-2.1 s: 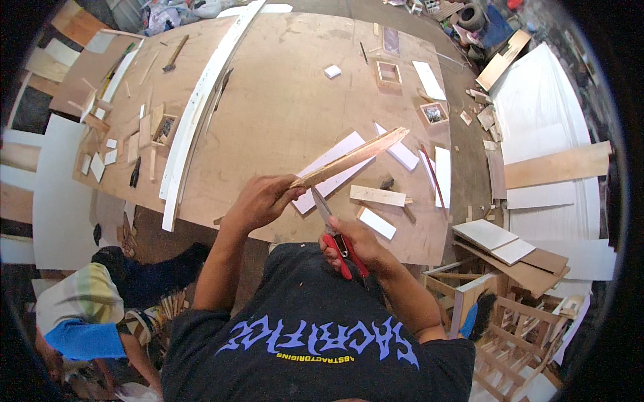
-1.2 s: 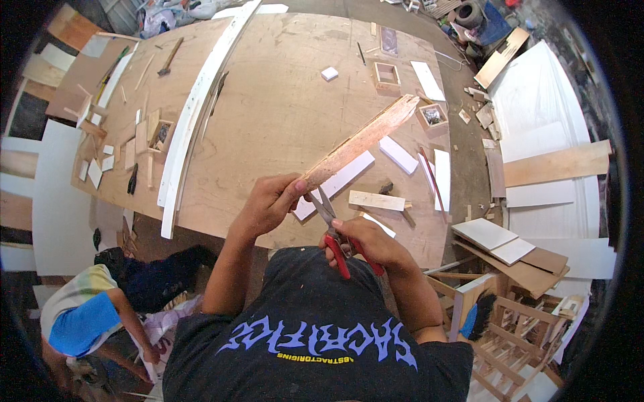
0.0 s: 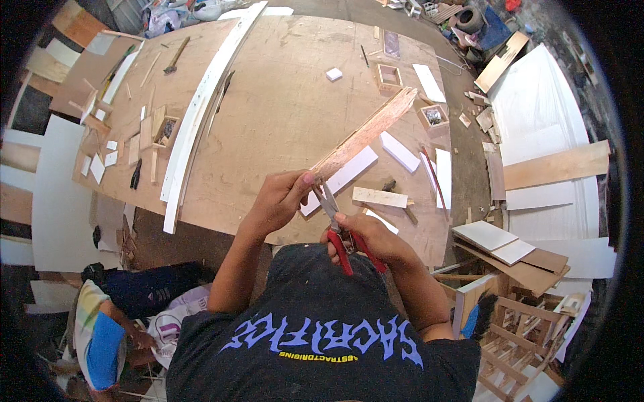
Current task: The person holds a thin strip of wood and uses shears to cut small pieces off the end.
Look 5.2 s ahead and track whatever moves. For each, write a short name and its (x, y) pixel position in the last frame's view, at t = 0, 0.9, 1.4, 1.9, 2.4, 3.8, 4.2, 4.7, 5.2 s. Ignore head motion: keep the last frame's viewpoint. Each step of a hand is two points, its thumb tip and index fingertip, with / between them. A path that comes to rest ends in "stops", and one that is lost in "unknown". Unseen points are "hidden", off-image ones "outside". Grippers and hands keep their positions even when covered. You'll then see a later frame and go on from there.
thin wooden strip: (337, 158) (294, 147) (249, 129) (231, 121) (220, 109) (227, 142) (228, 141) (228, 143) (230, 157)
red-handled shears: (338, 226) (299, 225) (255, 201) (230, 190) (233, 184) (221, 202) (218, 197) (219, 206) (219, 211)
left hand: (311, 173)/(317, 189) (264, 165)/(274, 182) (214, 150)/(238, 171) (207, 140)/(221, 161) (202, 122)/(219, 139) (204, 154)/(214, 168) (200, 153)/(211, 169) (201, 159)/(211, 175) (200, 167)/(210, 183)
right hand: (340, 212)/(327, 240) (292, 216)/(291, 244) (250, 190)/(248, 220) (225, 179)/(228, 211) (223, 184)/(233, 197) (225, 185)/(211, 213) (220, 184)/(205, 209) (225, 190)/(207, 217) (224, 195)/(207, 224)

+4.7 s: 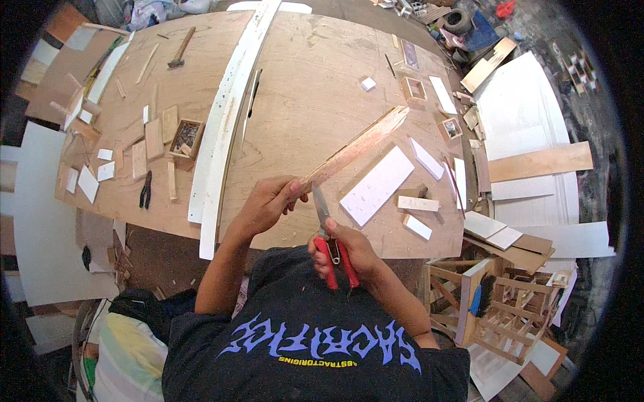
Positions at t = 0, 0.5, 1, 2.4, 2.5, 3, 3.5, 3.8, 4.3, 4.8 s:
thin wooden strip: (330, 166) (332, 181) (335, 189) (413, 215) (416, 208) (429, 205) (426, 212) (429, 204) (426, 214) (403, 216)
red-handled shears: (328, 235) (331, 240) (350, 242) (426, 252) (424, 256) (438, 238) (436, 244) (431, 241) (437, 239) (408, 227)
left hand: (299, 183)/(302, 199) (299, 193)/(299, 208) (305, 199)/(306, 216) (402, 226)/(393, 237) (405, 221)/(397, 233) (422, 217)/(412, 230) (422, 220)/(409, 228) (423, 213)/(413, 226) (421, 222)/(415, 217) (404, 229)/(398, 209)
right hand: (334, 217)/(311, 249) (336, 224)/(316, 256) (356, 231)/(332, 257) (433, 241)/(427, 267) (430, 248)/(425, 272) (450, 230)/(437, 252) (441, 232)/(436, 256) (442, 231)/(429, 253) (446, 230)/(431, 246) (406, 223)/(403, 211)

